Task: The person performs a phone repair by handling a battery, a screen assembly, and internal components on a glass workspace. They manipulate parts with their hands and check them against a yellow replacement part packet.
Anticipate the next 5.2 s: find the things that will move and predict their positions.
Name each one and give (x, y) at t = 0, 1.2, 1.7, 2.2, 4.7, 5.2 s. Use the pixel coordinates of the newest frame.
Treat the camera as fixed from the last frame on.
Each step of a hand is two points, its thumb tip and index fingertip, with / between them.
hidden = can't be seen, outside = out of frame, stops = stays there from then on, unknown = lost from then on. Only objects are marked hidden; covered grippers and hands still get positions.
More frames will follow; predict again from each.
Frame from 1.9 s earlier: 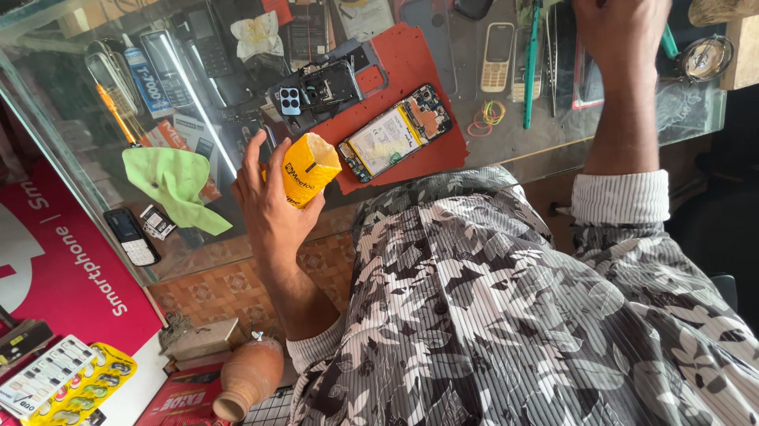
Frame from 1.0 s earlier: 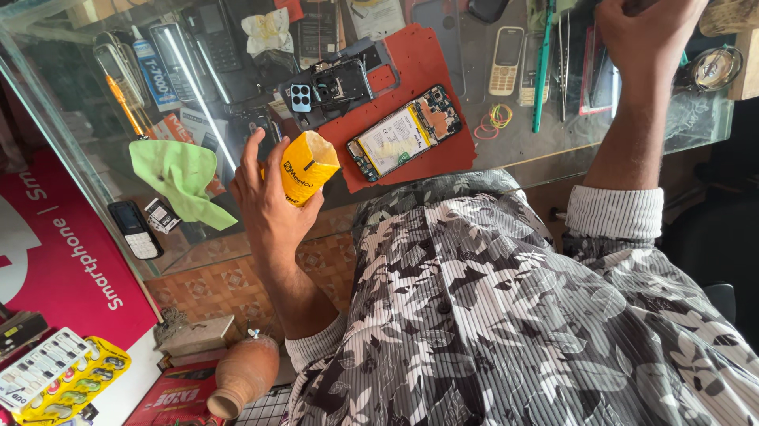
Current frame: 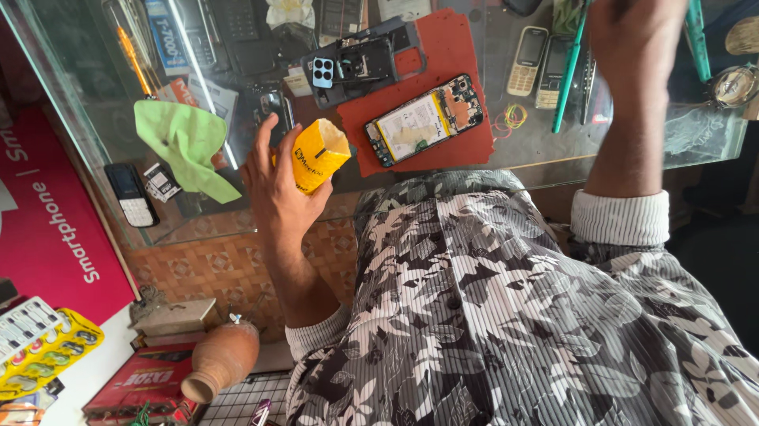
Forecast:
teal cleaning brush: (568, 72) hidden (603, 26) (600, 7) (578, 80) (578, 80)
metal tweezers: (587, 83) hidden (622, 32) hidden (625, 65) (625, 65)
right hand: (590, 7)/(596, 4) (546, 38)/(569, 25) (623, 52)/(630, 32) (590, 16)/(606, 3) unknown

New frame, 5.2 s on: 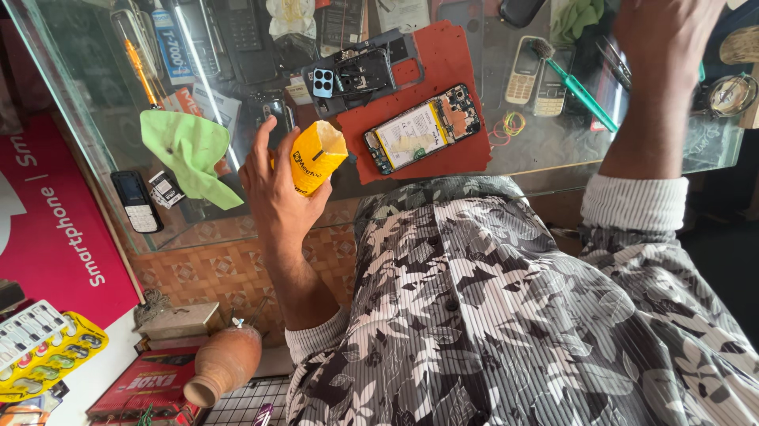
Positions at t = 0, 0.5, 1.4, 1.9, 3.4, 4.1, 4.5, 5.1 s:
yellow replacement part packet: (315, 157) (329, 161) (317, 166) (296, 160) (324, 140) (329, 143) (332, 142) (346, 135)
black phone frame with camera cover: (363, 72) (363, 72) (363, 72) (367, 71) (377, 109) (379, 122) (381, 120) (387, 105)
left hand: (325, 177)/(296, 131) (336, 181)/(310, 132) (326, 188)/(294, 143) (307, 183)/(270, 135) (335, 174)/(306, 105) (337, 176)/(319, 111) (341, 175)/(322, 111) (358, 167)/(332, 105)

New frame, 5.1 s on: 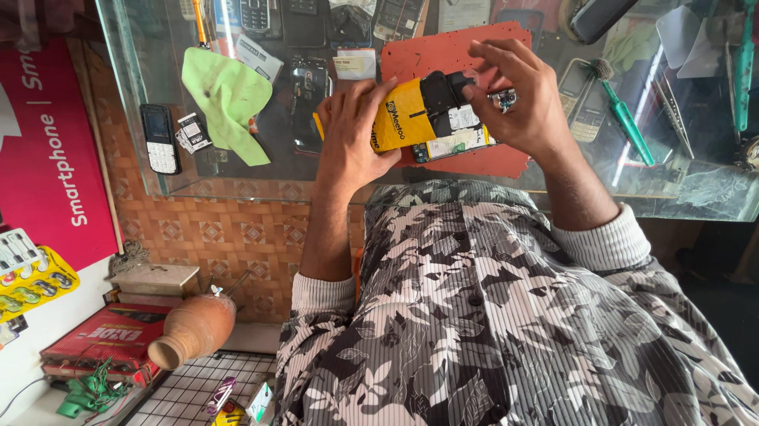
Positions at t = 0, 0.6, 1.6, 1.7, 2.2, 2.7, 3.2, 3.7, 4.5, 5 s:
yellow replacement part packet: (395, 116) (402, 111) (407, 117) (407, 116) (421, 115) (416, 112) (432, 115) (428, 113) (421, 115) (417, 115)
black phone frame with camera cover: (442, 95) (447, 89) (455, 99) (456, 98) (462, 100) (435, 97) (456, 94) (455, 88) (448, 86) (439, 97)
left hand: (397, 151)/(391, 82) (409, 147)/(394, 77) (416, 153)/(407, 82) (416, 149)/(407, 78) (443, 147)/(419, 73) (449, 129)/(410, 67) (462, 126)/(422, 69) (461, 125)/(418, 67) (462, 121)/(405, 72) (460, 137)/(401, 72)
right hand: (467, 94)/(469, 46) (448, 119)/(448, 73) (451, 132)/(455, 68) (452, 129)/(456, 70) (460, 116)/(459, 79) (435, 137)/(440, 88) (454, 114)/(464, 94) (455, 123)/(470, 102) (453, 112)/(474, 106) (436, 139)/(436, 105)

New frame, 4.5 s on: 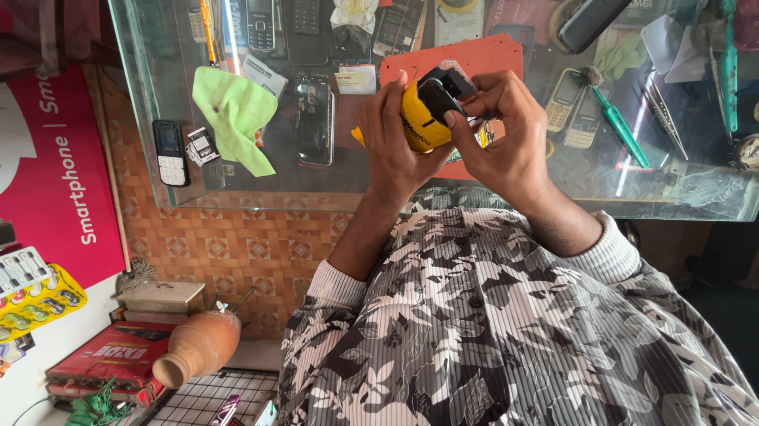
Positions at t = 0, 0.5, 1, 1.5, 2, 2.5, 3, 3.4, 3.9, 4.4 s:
yellow replacement part packet: (419, 121) (415, 121) (409, 118) (388, 128) (370, 112) (393, 115) (421, 114) (416, 116) (407, 124) (422, 139)
black phone frame with camera cover: (444, 92) (434, 102) (416, 94) (387, 122) (366, 113) (408, 110) (416, 110) (421, 110) (405, 115) hidden
left hand: (458, 126)/(402, 79) (456, 141)/(399, 80) (448, 129)/(387, 79) (428, 123)/(365, 82) (412, 109)/(349, 85) (424, 114)/(376, 81) (429, 115)/(398, 73) (454, 140)/(405, 71) (438, 137)/(386, 92) (423, 146)/(410, 138)
right hand: (449, 117)/(469, 111) (433, 142)/(432, 110) (414, 154)/(409, 113) (417, 141)/(396, 104) (373, 148)/(364, 107) (416, 136)/(409, 113) (442, 136)/(439, 123) (423, 154)/(424, 124) (428, 145)/(432, 123) (437, 147)/(448, 136)

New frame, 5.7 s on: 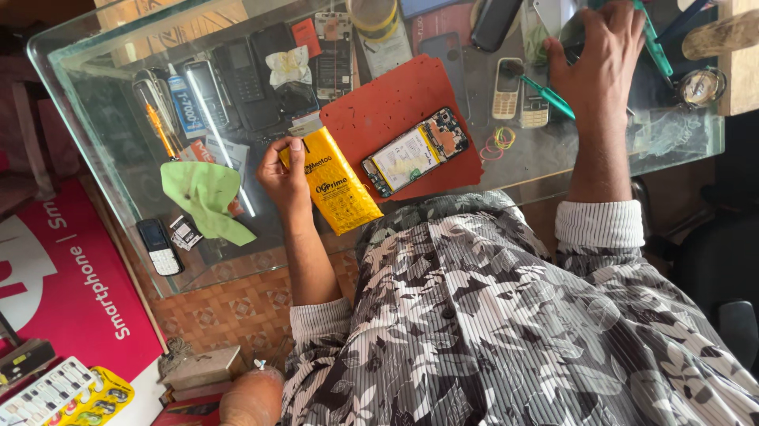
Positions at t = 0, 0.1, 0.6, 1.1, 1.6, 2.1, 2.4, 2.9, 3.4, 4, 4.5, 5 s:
yellow replacement part packet: (336, 182) (336, 182) (334, 181) (309, 178) (337, 254) (354, 296) (345, 298) (331, 300) (344, 273) (319, 194) (315, 180) (348, 202)
translucent plastic sheets: (555, 17) (555, 17) (537, 19) (464, 79) (369, 159) (327, 220) (329, 216) (314, 227) (490, 186) outside hidden hidden
left hand: (296, 143)/(298, 142) (299, 142)/(300, 141) (299, 140)/(300, 137) (249, 146)/(255, 141) (281, 240)/(283, 235) (315, 295)/(319, 287) (303, 306)/(306, 299) (292, 306)/(294, 296) (299, 264)/(301, 256) (276, 182)/(274, 175) (273, 164)/(270, 160) (296, 178)/(297, 176)
right hand: (560, 58)/(582, 27) (554, 58)/(578, 29) (549, 35)/(570, 7) (507, 47)/(501, 67) (430, 108)/(431, 115) (383, 158)/(382, 159) (380, 162)/(378, 153) (375, 162)/(388, 162) (551, 131)/(546, 140) outside/(755, 194) unknown

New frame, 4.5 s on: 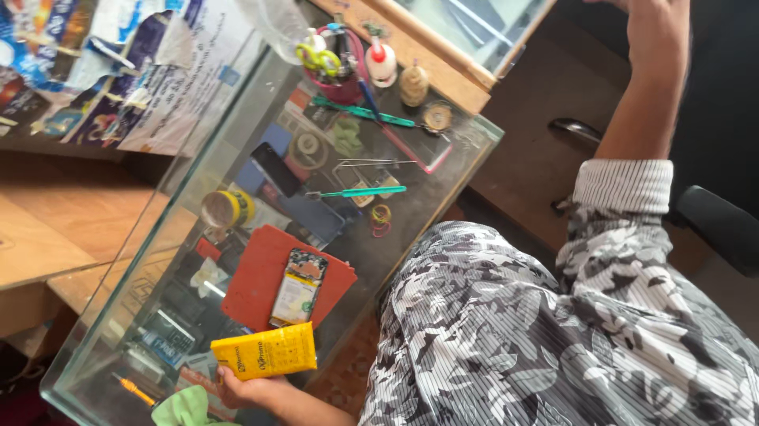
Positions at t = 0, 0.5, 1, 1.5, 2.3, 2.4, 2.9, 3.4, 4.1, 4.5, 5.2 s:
yellow replacement part packet: (266, 351) (295, 353) (269, 360) (263, 390) (293, 383) (294, 386) (333, 362) (328, 363) (321, 355) (325, 338) (320, 333)
red rubber band: hidden hidden hidden hidden hidden hidden (345, 349) (334, 352) (325, 341) (340, 347) (338, 351)
left hand: (221, 367)/(222, 362) (241, 367)/(246, 361) (259, 376)/(250, 370) (236, 395)/(229, 386) (286, 375)/(275, 368) (292, 377)/(281, 369) (337, 362)/(318, 347) (330, 356)/(318, 355) (320, 344)/(310, 339) (312, 339)/(303, 340) (340, 356)/(314, 337)

